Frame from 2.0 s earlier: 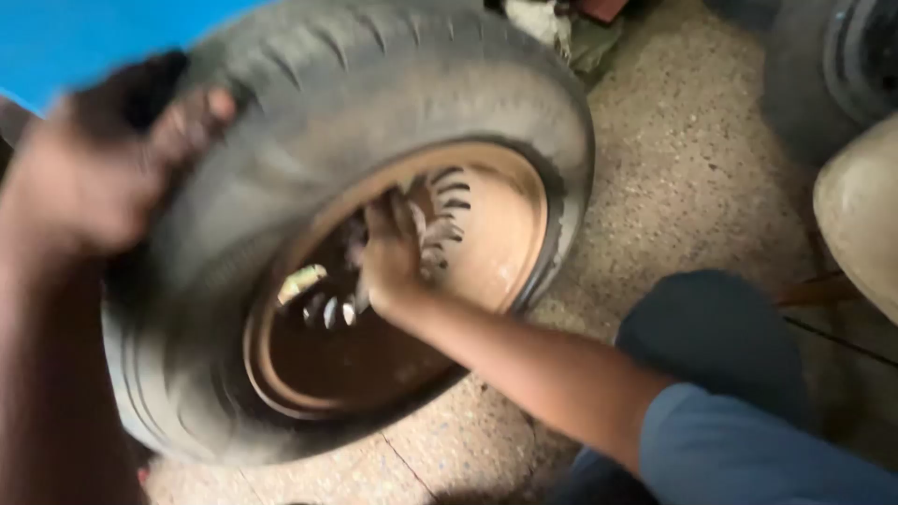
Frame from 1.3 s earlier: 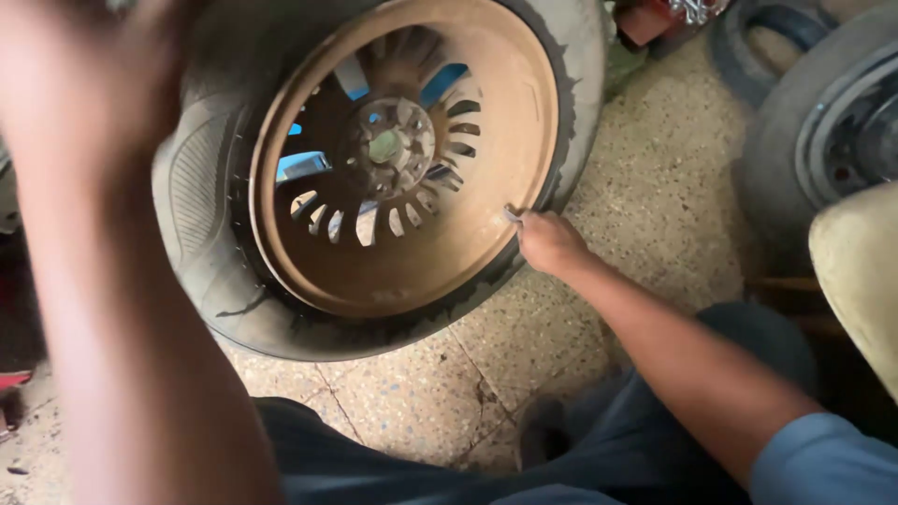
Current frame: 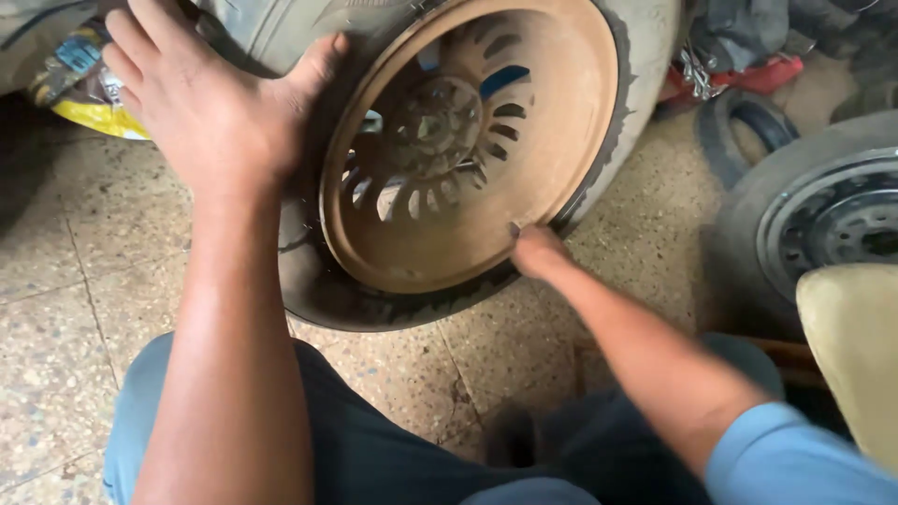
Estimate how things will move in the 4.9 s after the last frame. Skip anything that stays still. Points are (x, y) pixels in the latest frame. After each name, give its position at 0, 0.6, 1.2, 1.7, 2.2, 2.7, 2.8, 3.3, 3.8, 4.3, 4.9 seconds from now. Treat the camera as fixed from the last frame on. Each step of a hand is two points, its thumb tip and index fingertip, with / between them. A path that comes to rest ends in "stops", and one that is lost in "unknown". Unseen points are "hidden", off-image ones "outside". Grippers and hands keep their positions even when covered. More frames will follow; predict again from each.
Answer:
car wheel with rusty brown rim: (438, 123) (423, 123) (429, 121) (422, 125) (429, 124) (429, 129) (429, 131) (429, 132) (422, 132) (415, 133) (404, 140)
flat metal scraper blade: (515, 230) (518, 224) (516, 234) (520, 225) (516, 239) (531, 235) (544, 225) (564, 212) (551, 218) (540, 233) (553, 210)
left hand: (312, 72)/outside (323, 62)/(148, 5) (328, 60)/(148, 3) (323, 66)/(149, 18) (329, 64)/(158, 18) (327, 73)/(157, 26) (325, 73)/(154, 25) (334, 63)/(172, 26) (331, 66)/(190, 35) (331, 64)/(187, 37) (322, 72)/(187, 42)
right hand: (510, 231)/(517, 241) (507, 232)/(522, 243) (512, 232)/(524, 244) (513, 223)/(527, 235) (513, 235)/(526, 241) (530, 227)/(543, 235) (543, 226)/(556, 234) (563, 232)/(566, 235) (556, 224)/(567, 223) (549, 232)/(559, 235) (554, 227)/(562, 226)

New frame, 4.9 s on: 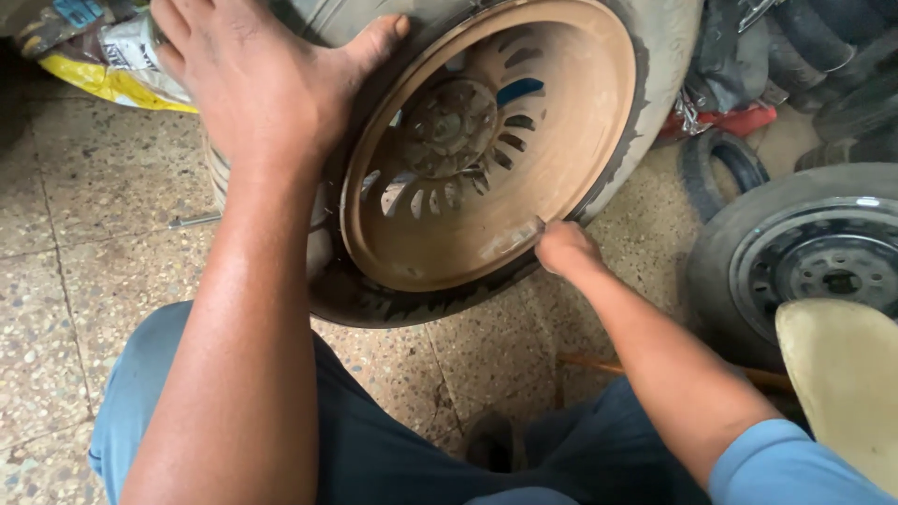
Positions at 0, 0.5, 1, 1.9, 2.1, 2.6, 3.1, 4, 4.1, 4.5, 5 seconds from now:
flat metal scraper blade: (540, 224) (544, 230) (542, 229) (525, 240) (536, 232) (526, 230) (519, 236) (503, 236) (532, 230) (517, 236) (518, 237)
left hand: (387, 34)/outside (392, 36)/outside (390, 28)/outside (392, 30)/outside (393, 33)/outside (395, 28)/outside (388, 28)/outside (401, 26)/outside (395, 25)/outside (400, 28)/outside (407, 29)/outside
right hand: (539, 241)/(545, 241) (541, 245)/(546, 245) (541, 239)/(550, 241) (534, 244)/(544, 246) (536, 242)/(541, 244) (533, 244)/(535, 244) (522, 244)/(527, 247) (506, 237)/(516, 246) (522, 236)/(530, 243) stops

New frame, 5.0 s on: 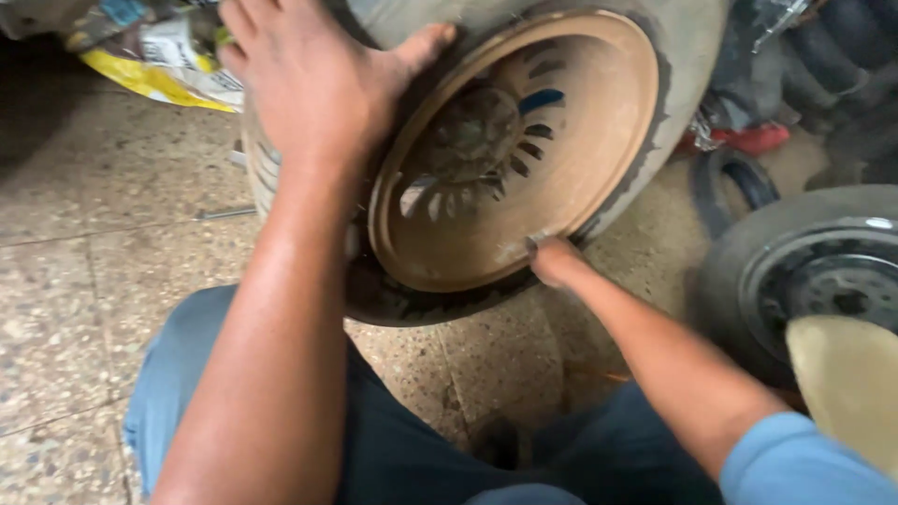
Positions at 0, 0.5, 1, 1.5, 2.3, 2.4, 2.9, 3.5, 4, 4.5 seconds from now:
car wheel with rusty brown rim: (477, 135) (485, 138) (484, 130) (491, 133) (489, 139) (489, 138) (487, 137) (499, 138) (497, 136) (504, 133)
left hand: (432, 43)/outside (443, 47)/outside (420, 50)/outside (440, 44)/outside (434, 55)/outside (434, 53)/outside (436, 55)/outside (449, 54)/outside stops
right hand: (529, 247)/(538, 252) (523, 251)/(532, 263) (531, 261)/(536, 261) (536, 258)/(540, 256) (529, 255)/(540, 262) (525, 253)/(538, 261) (517, 257)/(535, 270) (523, 250)/(541, 261) stops

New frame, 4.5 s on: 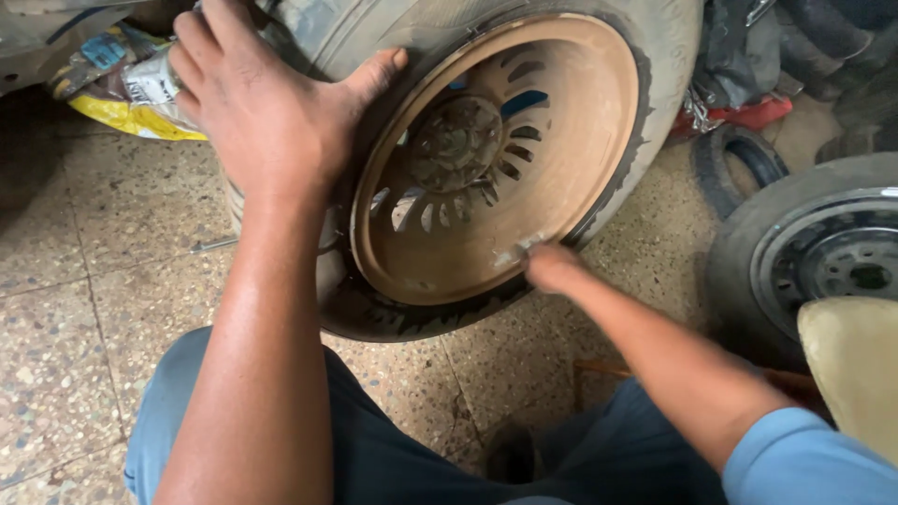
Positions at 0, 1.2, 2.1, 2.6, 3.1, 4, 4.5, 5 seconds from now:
car wheel with rusty brown rim: (460, 143) (526, 154) (525, 163) (476, 151) (470, 125) (581, 94) (577, 84) (577, 84)
flat metal scraper blade: (523, 252) (527, 272) (615, 194) hidden hidden (489, 195) (557, 206) (550, 217)
left hand: (392, 69)/(236, 4) (423, 71)/outside (352, 66)/(286, 47) (221, 24)/(261, 42) (272, 1)/(289, 22) outside (549, 193)/(550, 183) (545, 208)/(540, 205)
right hand: (524, 254)/(533, 261) (536, 276)/(538, 279) (589, 207)/(588, 198) (362, 216)/(365, 209) (386, 198)/(372, 179) (489, 215)/(496, 205) (565, 229)/(565, 219) (562, 239)/(558, 224)

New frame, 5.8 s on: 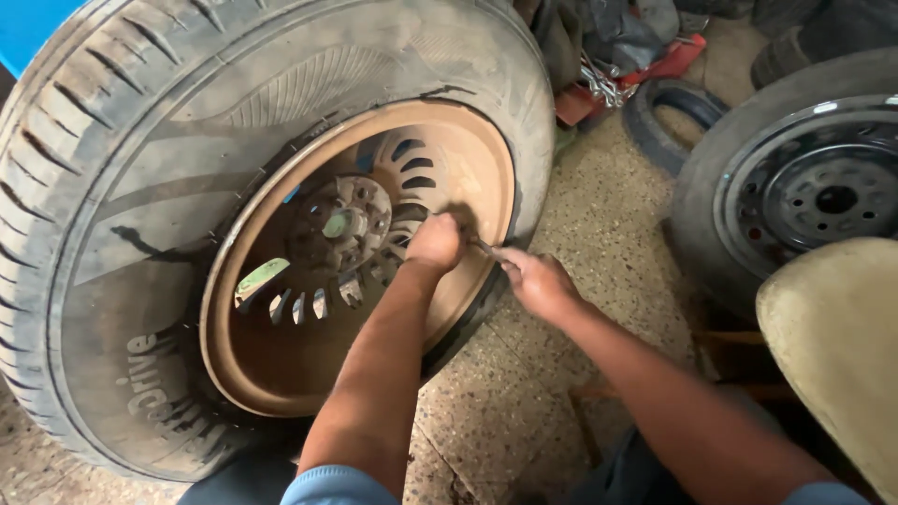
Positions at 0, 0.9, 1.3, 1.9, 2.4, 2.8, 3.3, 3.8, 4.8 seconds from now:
flat metal scraper blade: (484, 247) (491, 243) (503, 256) (497, 262) (505, 276) (507, 277) (511, 274) (506, 282) (506, 273)
left hand: (469, 232)/(467, 230) (460, 227)/(456, 223) (484, 244)/(465, 236) (458, 248)/(453, 241) (483, 261)/(463, 260) (471, 258)/(457, 257) (492, 266)/(456, 250) (482, 268)/(456, 263) (486, 255)/(460, 241)
right hand: (508, 263)/(500, 251) (510, 262)/(507, 250) (517, 267)/(526, 255) (516, 273)/(523, 264) (519, 286)/(530, 270) (527, 291)/(533, 278) (527, 293)/(534, 278) (520, 291)/(528, 284) (522, 286)/(526, 289)

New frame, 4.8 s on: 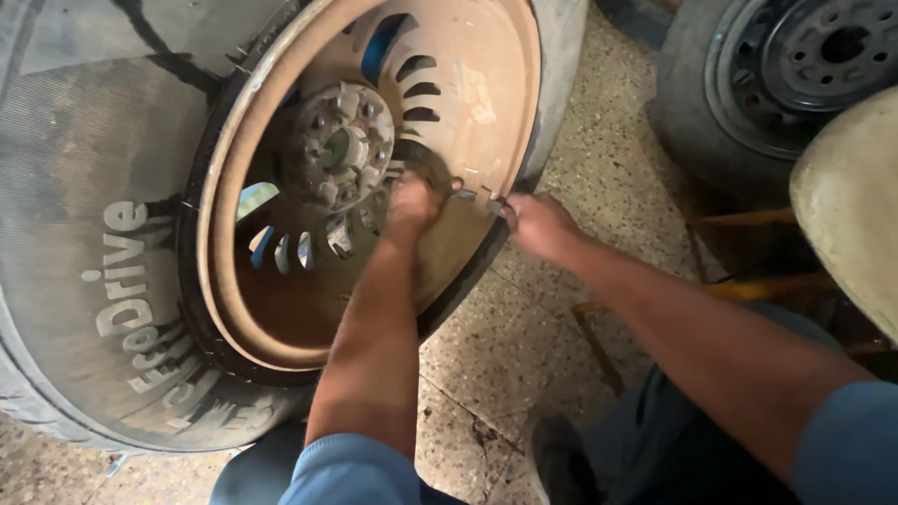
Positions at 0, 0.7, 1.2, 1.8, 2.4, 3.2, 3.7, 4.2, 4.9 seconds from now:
flat metal scraper blade: (485, 201) (486, 211) (500, 217) (477, 241) (549, 154) (455, 199) (476, 207) (481, 184) (491, 179)
small grey wheel weight: hidden hidden hidden hidden hidden (395, 435) (301, 392) (301, 392) hidden
left hand: (461, 186)/(432, 178) (453, 196)/(426, 188) (471, 193)/(428, 182) (445, 208)/(424, 184) (437, 218)/(432, 224) (391, 425)/(394, 414) (236, 393)/(216, 397) (98, 275)/outside (151, 250)/outside
right hand: (504, 209)/(509, 212) (499, 214)/(502, 214) (514, 220)/(520, 226) (492, 254)/(495, 254) (581, 177)/(574, 182) (488, 222)/(482, 224) (490, 217)/(503, 212) (508, 203)/(507, 191) (502, 185)/(515, 178)

